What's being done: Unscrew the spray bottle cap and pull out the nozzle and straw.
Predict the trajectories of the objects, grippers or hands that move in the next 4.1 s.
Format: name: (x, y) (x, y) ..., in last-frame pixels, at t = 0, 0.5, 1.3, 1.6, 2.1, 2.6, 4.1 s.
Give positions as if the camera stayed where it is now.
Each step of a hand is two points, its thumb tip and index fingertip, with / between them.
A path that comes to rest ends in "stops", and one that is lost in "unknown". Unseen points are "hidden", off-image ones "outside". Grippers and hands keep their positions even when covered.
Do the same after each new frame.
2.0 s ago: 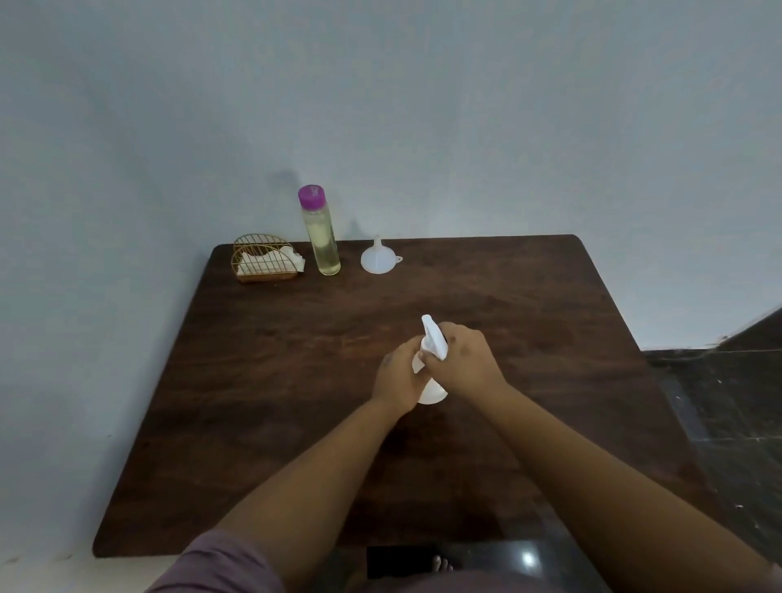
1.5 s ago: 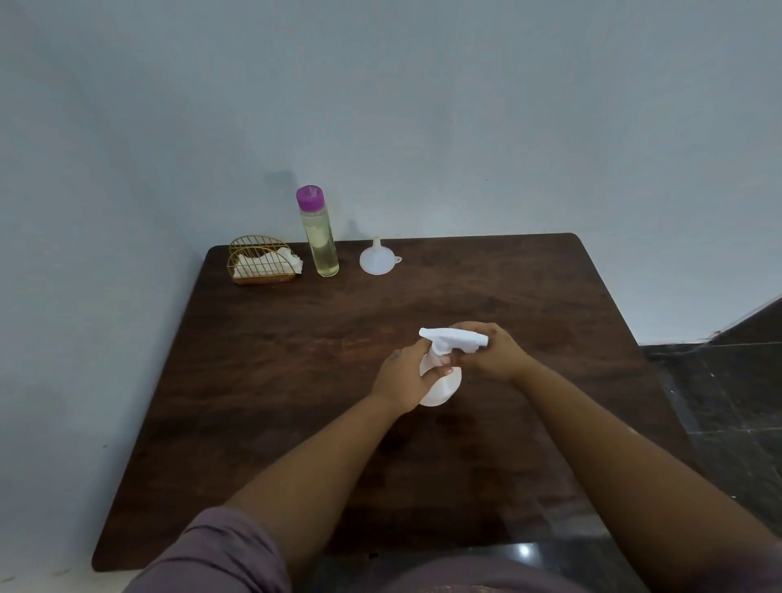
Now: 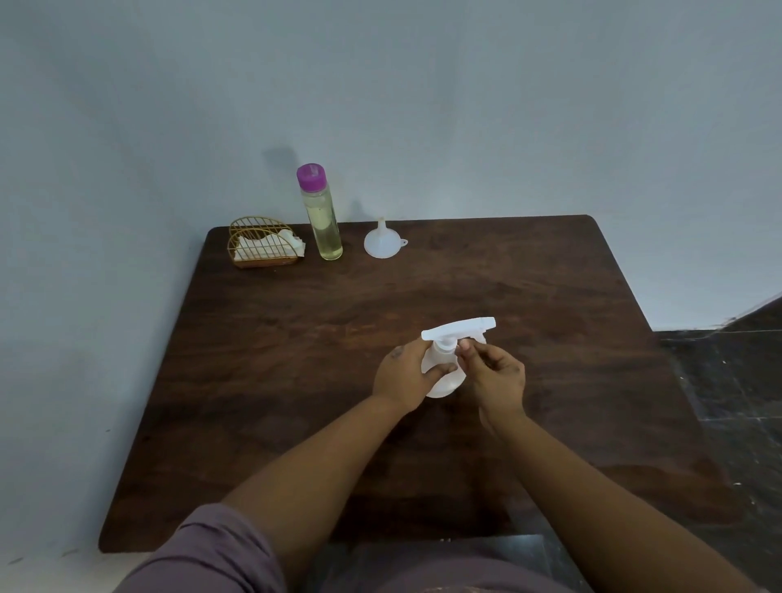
white spray nozzle with straw: (457, 331) (456, 329) (451, 330) (450, 330) (450, 331) (454, 330) (484, 275)
right hand: (458, 346)/(459, 342) (447, 352)/(448, 347) (429, 356)/(440, 347) (440, 360)/(443, 349) (432, 361)/(439, 345) (439, 358)/(446, 349) (457, 289)/(462, 269)

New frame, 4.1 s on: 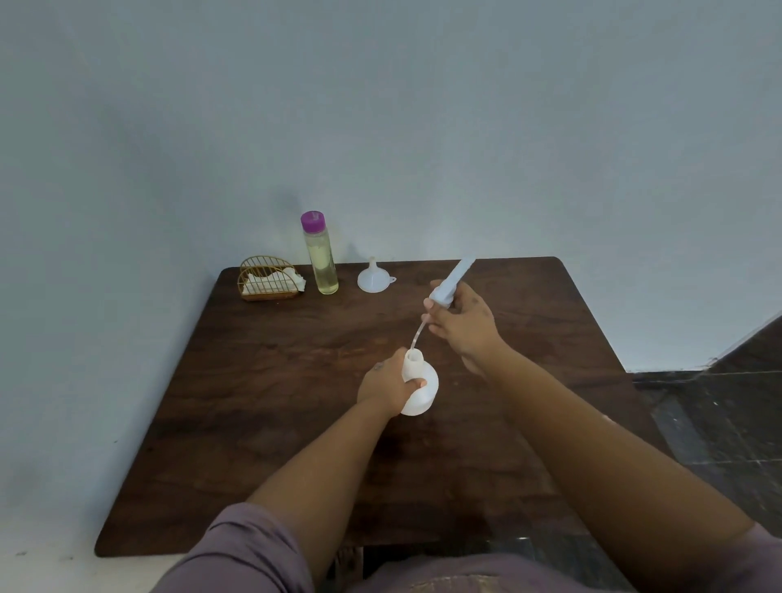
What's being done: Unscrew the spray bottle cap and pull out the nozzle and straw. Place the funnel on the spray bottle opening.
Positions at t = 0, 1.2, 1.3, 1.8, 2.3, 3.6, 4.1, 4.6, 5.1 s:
white spray nozzle with straw: (447, 287) (521, 263) (525, 264) (542, 266) (549, 274) (520, 421) (520, 422) (503, 411) (501, 424)
left hand: (424, 377)/(408, 354) (423, 375)/(404, 349) (423, 376)/(405, 349) (426, 362)/(409, 343) (425, 360)/(408, 341) (480, 379)/(490, 391) (472, 377)/(481, 375) (497, 364)/(486, 347) (410, 299)/(405, 287)
right hand: (426, 300)/(431, 285) (491, 264)/(493, 263) (495, 264)/(499, 265) (516, 271)/(515, 268) (523, 276)/(521, 274) (495, 407)/(494, 406) (509, 424)/(545, 428) (499, 412)/(512, 393) (437, 321)/(445, 302)

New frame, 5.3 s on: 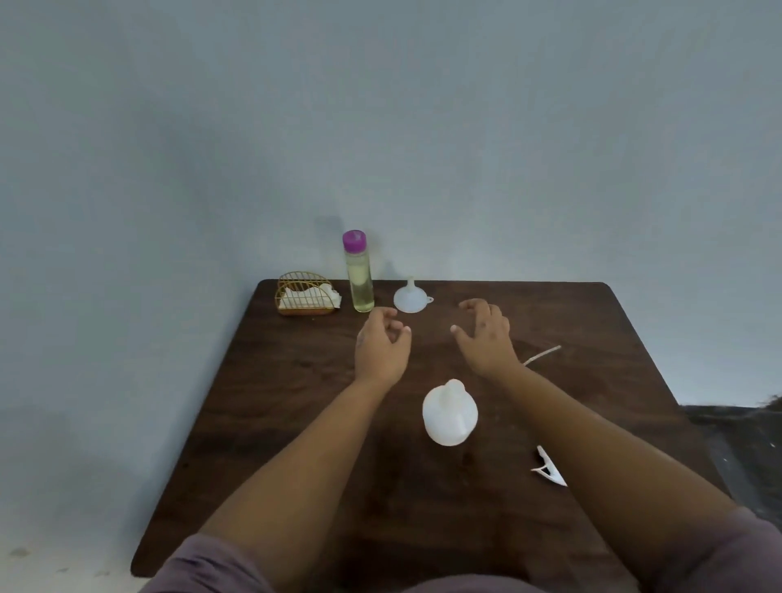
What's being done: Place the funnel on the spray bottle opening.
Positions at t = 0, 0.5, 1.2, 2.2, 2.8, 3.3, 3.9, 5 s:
white plastic funnel: (411, 297) (411, 297) (405, 295) (446, 341) (466, 353) (465, 354) (460, 363) (459, 374)
left hand: (406, 326)/(398, 312) (383, 304)/(373, 287) (391, 316)/(374, 294) (426, 333)/(421, 321) (439, 348)/(443, 349) (439, 347)/(445, 351) (432, 357)/(438, 361) (429, 363)/(429, 362)
right hand: (454, 326)/(462, 306) (413, 305)/(429, 288) (407, 281)/(413, 282) (469, 333)/(465, 325) (495, 343)/(484, 343) (493, 343)/(483, 342) (484, 350)/(475, 351) (484, 357)/(495, 351)

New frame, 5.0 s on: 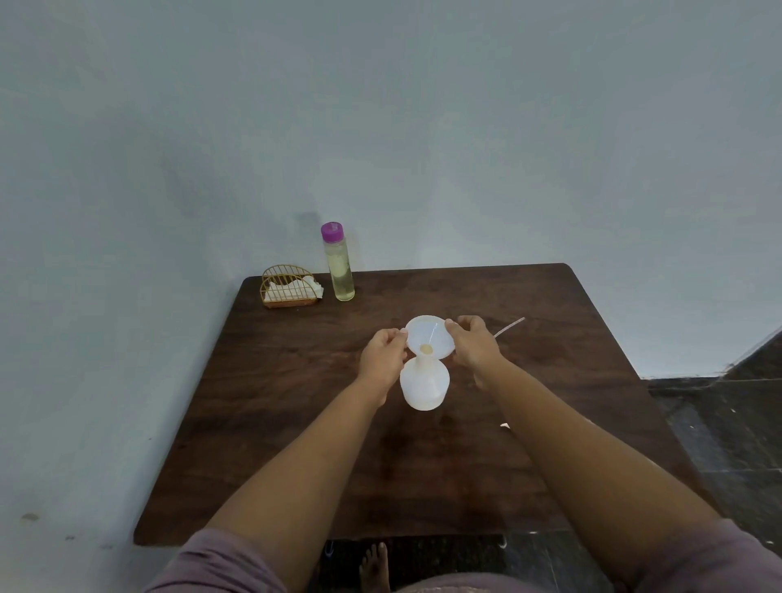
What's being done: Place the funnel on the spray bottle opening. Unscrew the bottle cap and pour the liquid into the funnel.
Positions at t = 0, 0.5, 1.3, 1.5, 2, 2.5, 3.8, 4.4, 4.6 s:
clear bottle of yellow liquid: (338, 270) (338, 270) (338, 270) (338, 270) (341, 273) (346, 323) (342, 380) stops
purple bottle cap: (332, 231) (332, 231) (332, 231) (332, 231) (333, 235) (336, 280) (318, 332) stops
left hand: (402, 330)/(402, 331) (387, 308)/(372, 300) (326, 250)/(309, 234) (332, 248)/(313, 228) (338, 251)/(334, 241) (346, 302)/(340, 289) (346, 367)/(340, 338) (339, 367)/(339, 337) (341, 366)/(338, 331)
right hand: (449, 321)/(460, 318) (427, 309)/(445, 287) (339, 242)/(352, 213) (327, 238)/(337, 209) (329, 244)/(333, 229) (333, 294)/(334, 272) (290, 339)/(323, 331) (309, 328)/(327, 324) (311, 345)/(321, 327)

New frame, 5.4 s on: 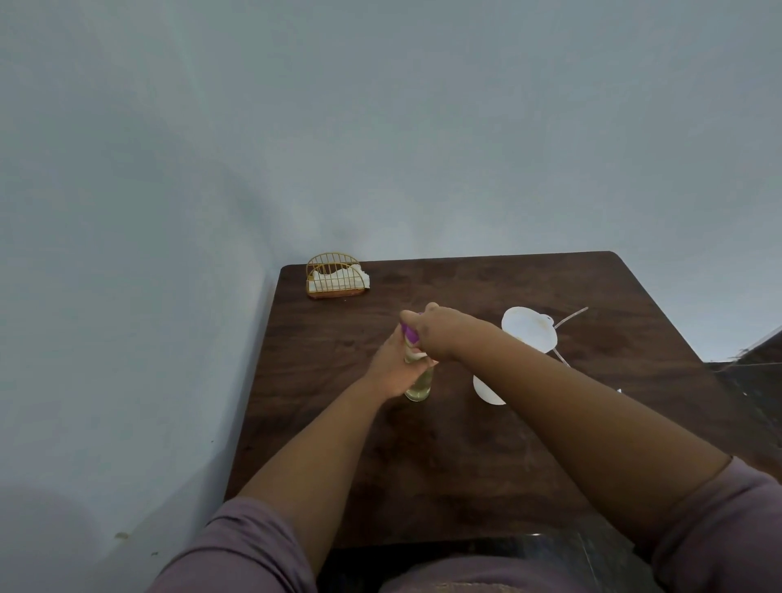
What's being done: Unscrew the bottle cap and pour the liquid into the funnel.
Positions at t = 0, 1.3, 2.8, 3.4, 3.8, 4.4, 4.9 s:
right hand: (428, 352)/(403, 321) (393, 327)/(408, 305) (396, 349)/(398, 304) (395, 327)/(414, 308) (396, 328)/(410, 304) (419, 346)/(402, 322) (416, 351)/(395, 330)

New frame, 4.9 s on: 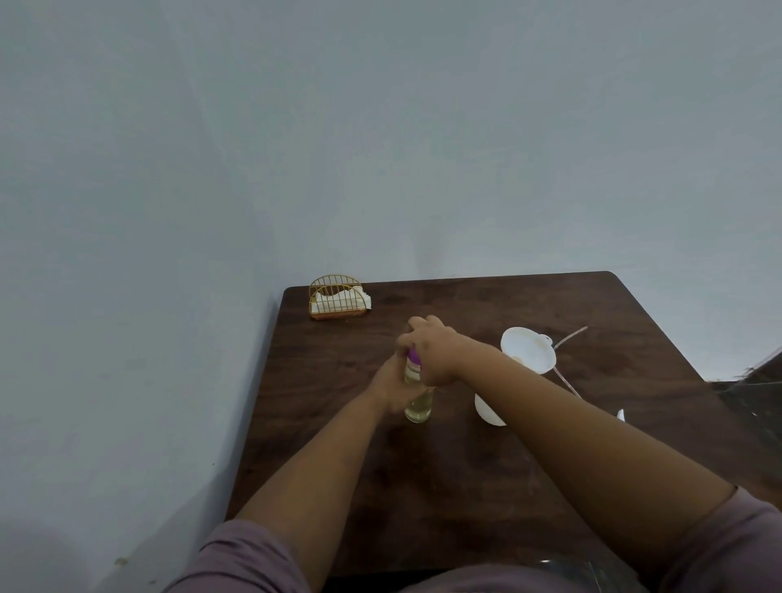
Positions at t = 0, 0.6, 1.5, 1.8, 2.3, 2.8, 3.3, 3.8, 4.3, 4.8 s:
clear bottle of yellow liquid: (418, 395) (418, 392) (421, 382) (419, 381) (417, 380) (417, 380) (417, 380) (421, 379) (531, 329) (616, 342)
purple bottle cap: (413, 356) (418, 346) (485, 326) (611, 353) (612, 476) (606, 468) stops
left hand: (431, 384)/(422, 350) (439, 380)/(425, 350) (439, 387)/(419, 350) (442, 389)/(402, 356) (443, 425)/(405, 397) (436, 418)/(392, 389) (432, 370)/(395, 338) (436, 367)/(419, 343) (559, 300)/(537, 274) (516, 322)/(490, 319)
right hand: (415, 372)/(395, 351) (408, 360)/(404, 332) (468, 337)/(494, 300) (581, 358)/(604, 335) (593, 496)/(607, 459) (569, 466)/(598, 462) (434, 381)/(450, 352) (415, 374)/(416, 344) (512, 310)/(516, 277) (608, 327)/(606, 305)

